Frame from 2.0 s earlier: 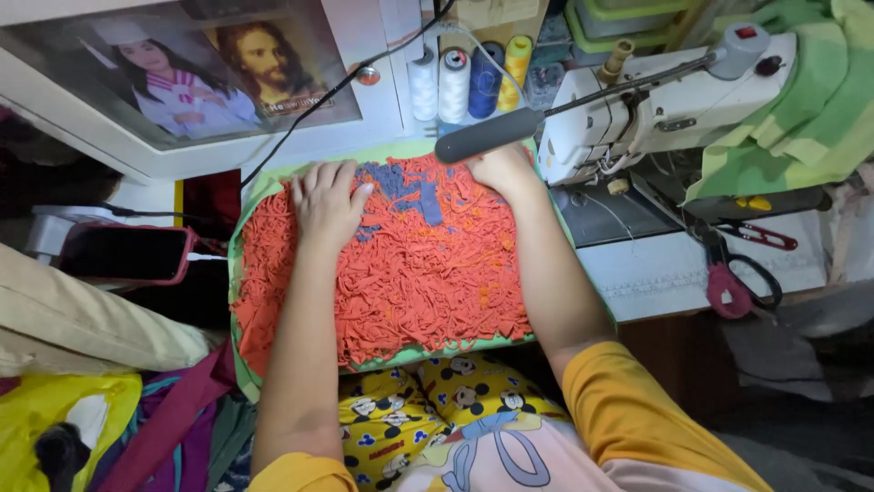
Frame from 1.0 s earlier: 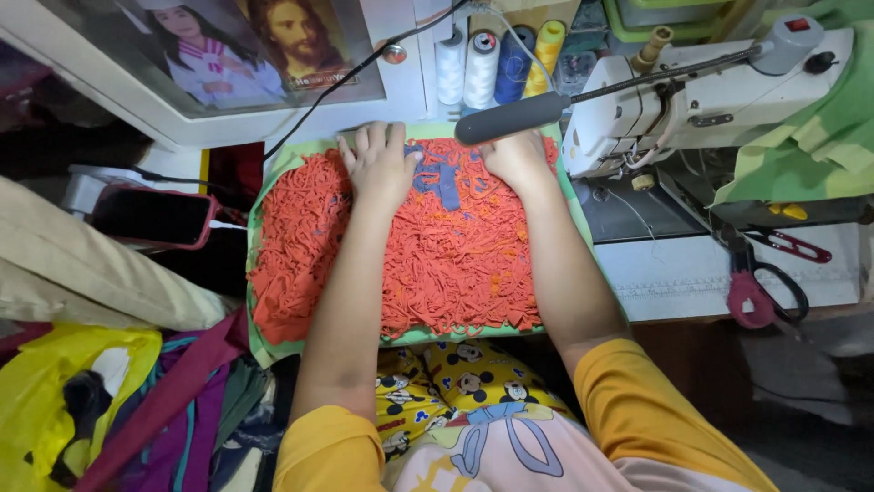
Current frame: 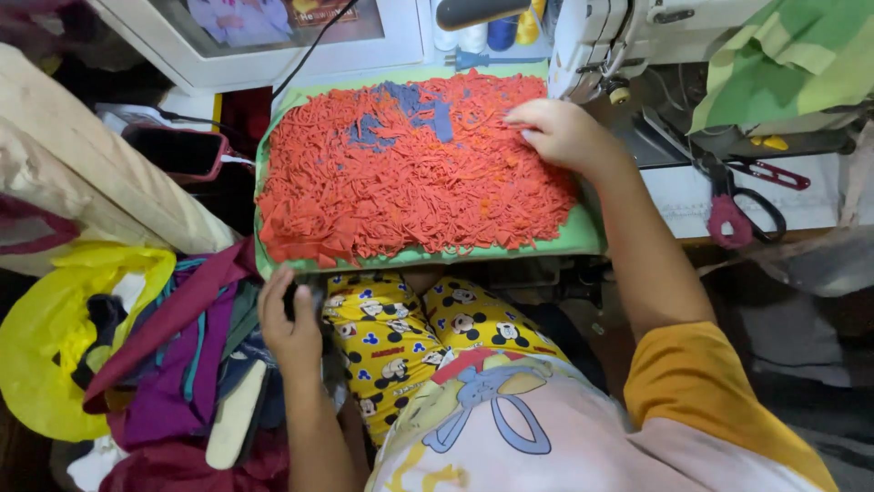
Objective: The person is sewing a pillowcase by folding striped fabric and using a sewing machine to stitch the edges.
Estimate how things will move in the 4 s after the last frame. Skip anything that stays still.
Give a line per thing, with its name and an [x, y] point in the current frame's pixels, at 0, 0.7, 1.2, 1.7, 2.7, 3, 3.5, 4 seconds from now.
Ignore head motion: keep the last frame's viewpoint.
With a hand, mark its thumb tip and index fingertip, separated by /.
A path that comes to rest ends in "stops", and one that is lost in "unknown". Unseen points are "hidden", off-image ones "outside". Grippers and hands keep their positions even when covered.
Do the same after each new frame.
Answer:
left hand: [304, 288]/[292, 272] [334, 297]/[306, 285] [329, 257]/[321, 256] [325, 274]/[301, 258] [320, 256]/[307, 245] [344, 248]/[337, 243] [343, 256]/[327, 243] [346, 263]/[350, 226]
right hand: [525, 130]/[505, 120] [394, 259]/[389, 237] [344, 266]/[341, 231] [330, 245]/[330, 237] [362, 247]/[362, 237] [383, 257]/[384, 245] [379, 286]/[361, 264] [383, 287]/[367, 269]

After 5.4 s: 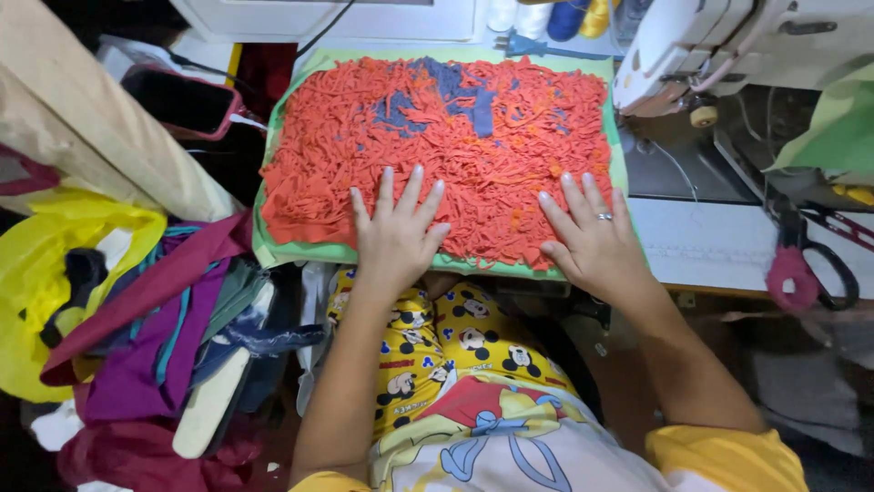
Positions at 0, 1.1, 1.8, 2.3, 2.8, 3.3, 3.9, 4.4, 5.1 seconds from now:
green and yellow striped fabric: [836, 134] [836, 134] [836, 134] [836, 134] outside [724, 193] [428, 363] [410, 355] [378, 345]
left hand: [449, 223]/[440, 185] [517, 248]/[495, 216] [595, 245]/[601, 202] [609, 238]/[626, 205] [594, 242]/[606, 203] [498, 333]/[523, 292] [400, 338]/[446, 290] [308, 356]/[330, 313] [233, 395]/[225, 379]
right hand: [541, 244]/[542, 196] [534, 251]/[535, 200] [612, 269]/[608, 249] [627, 246]/[624, 226] outside unknown

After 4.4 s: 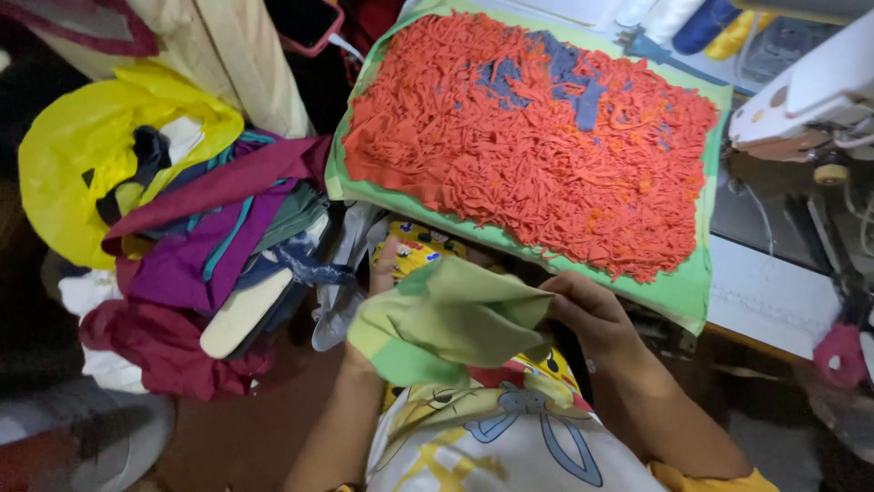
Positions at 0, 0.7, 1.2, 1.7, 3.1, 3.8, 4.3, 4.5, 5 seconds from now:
green and yellow striped fabric: [451, 321] [421, 303] [413, 323] [504, 210] [499, 247] [488, 235] [518, 157] [514, 154] [509, 153]
left hand: [355, 295]/[382, 260] [268, 311]/[263, 294] [267, 360]/[272, 343] [296, 177]/[276, 108] [342, 201]/[339, 197] [311, 122]/[298, 130] [387, 3]/outside outside [452, 23]/[459, 20]
right hand: [551, 297]/[537, 302] [581, 286]/[571, 293] [548, 314]/[556, 311] [809, 183]/[812, 173] [727, 276]/[715, 259] [656, 309]/[681, 288] [627, 131]/[668, 75] [623, 123]/[673, 63] [663, 58]/[661, 50]

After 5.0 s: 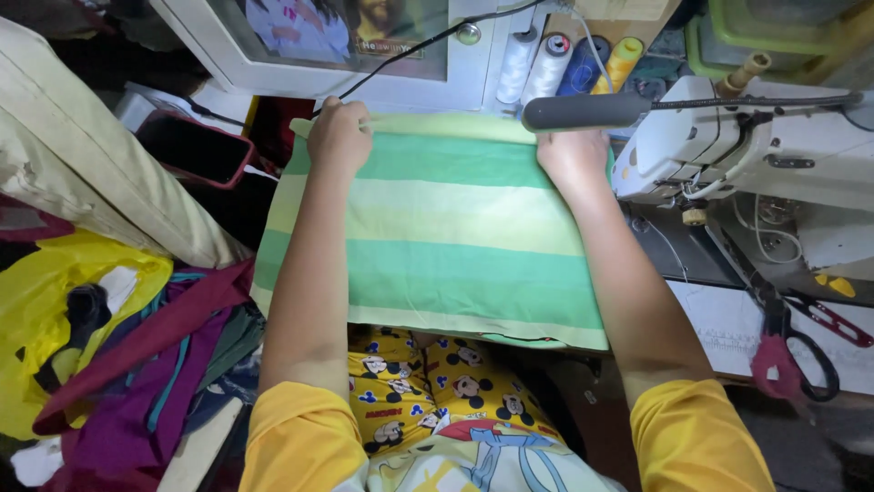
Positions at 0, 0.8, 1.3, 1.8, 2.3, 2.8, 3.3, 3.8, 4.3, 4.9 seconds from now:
green and yellow striped fabric: [444, 225] [449, 235] [452, 240] [452, 236] [444, 229] [449, 229] [448, 230] [435, 233] [437, 228] [422, 239]
left hand: [360, 131]/[365, 127] [356, 244]/[341, 213] [269, 296]/[256, 286] [263, 282]/[248, 269] [281, 303]/[242, 275] [263, 298]/[246, 274] [245, 307]/[222, 283] [215, 305]/[212, 284] [225, 286]/[216, 280] [197, 298]/[176, 290]
right hand: [548, 128]/[547, 118] [564, 302]/[560, 260] [616, 355]/[616, 325] [620, 328]/[614, 321] [636, 323]/[633, 316] [646, 345]/[639, 346] [623, 346]/[614, 346] [611, 340]/[603, 344] [621, 339]/[612, 342] [627, 374]/[602, 356]

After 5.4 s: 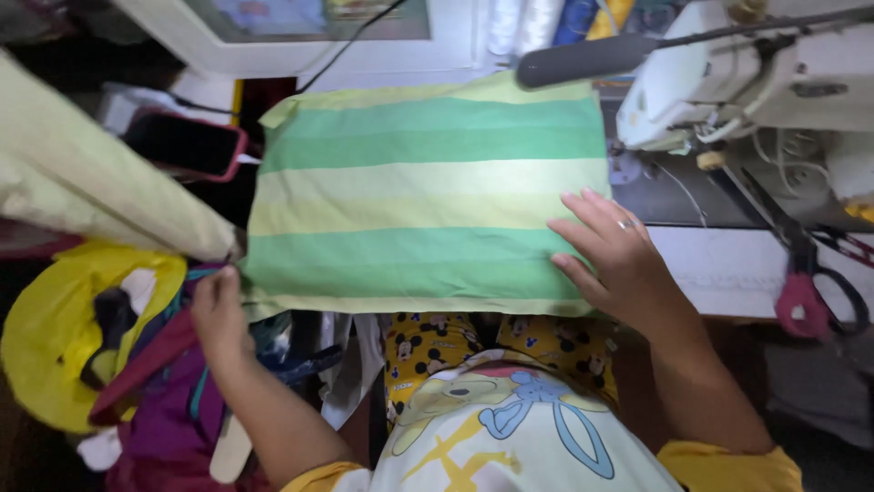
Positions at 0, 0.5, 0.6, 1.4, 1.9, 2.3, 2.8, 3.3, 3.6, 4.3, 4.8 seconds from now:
green and yellow striped fabric: [430, 198] [441, 190] [444, 196] [444, 176] [470, 179] [434, 189] [437, 188] [450, 188] [451, 187] [447, 181] [449, 179]
green fabric layered with red scraps: hidden hidden hidden hidden hidden [321, 141] [306, 147] [292, 132] [297, 145] [296, 131] [300, 138]
left hand: [230, 269]/[226, 269] [268, 245]/[265, 252] [268, 242]/[262, 246] [325, 257]/[318, 244] [348, 253]/[359, 246] [296, 161]/[292, 155] [291, 114]/[275, 96] [228, 73]/[274, 72] [234, 70]/[270, 67] [259, 79]/[269, 58] [273, 78]/[283, 51]
right hand: [553, 259]/[547, 223] [334, 171]/[324, 147] [328, 140]/[322, 125] [260, 106]/[269, 87] [339, 96]/[328, 73] [364, 77]/[356, 63] [342, 86]/[345, 33] [332, 85]/[336, 46] [300, 92]/[293, 52] [315, 70]/[320, 71] [300, 66]/[292, 67]

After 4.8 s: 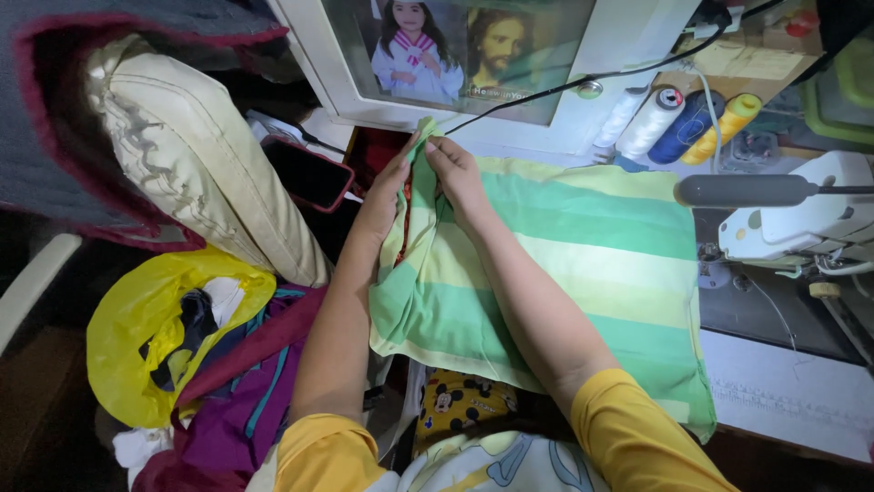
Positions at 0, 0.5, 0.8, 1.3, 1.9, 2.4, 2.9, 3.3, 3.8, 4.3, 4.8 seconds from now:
green and yellow striped fabric: [546, 273] [542, 283] [535, 285] [531, 277] [526, 277] [518, 268] [523, 264] [535, 268] [564, 257] [578, 276] [603, 287]
green fabric layered with red scraps: [407, 205] [393, 232] [371, 250] [350, 268] hidden hidden hidden hidden hidden hidden hidden
left hand: [411, 157]/[420, 134] [391, 217]/[398, 182] [352, 275]/[357, 236] [349, 295]/[345, 304] [327, 302]/[316, 289] [337, 296]/[339, 294] [325, 300]/[325, 304] [389, 307]/[375, 312] [577, 358]/[566, 356] [584, 369]/[587, 366] [531, 294]/[513, 262]
right hand: [430, 148]/[421, 146] [434, 142]/[431, 144] [429, 143]/[427, 146] [419, 145]/[427, 142] [408, 157]/[402, 154] [387, 151]/[391, 141] [386, 156]/[385, 150] [450, 124]/[456, 124] [599, 148]/[604, 148] [590, 179]/[603, 151] [540, 234]/[555, 197]

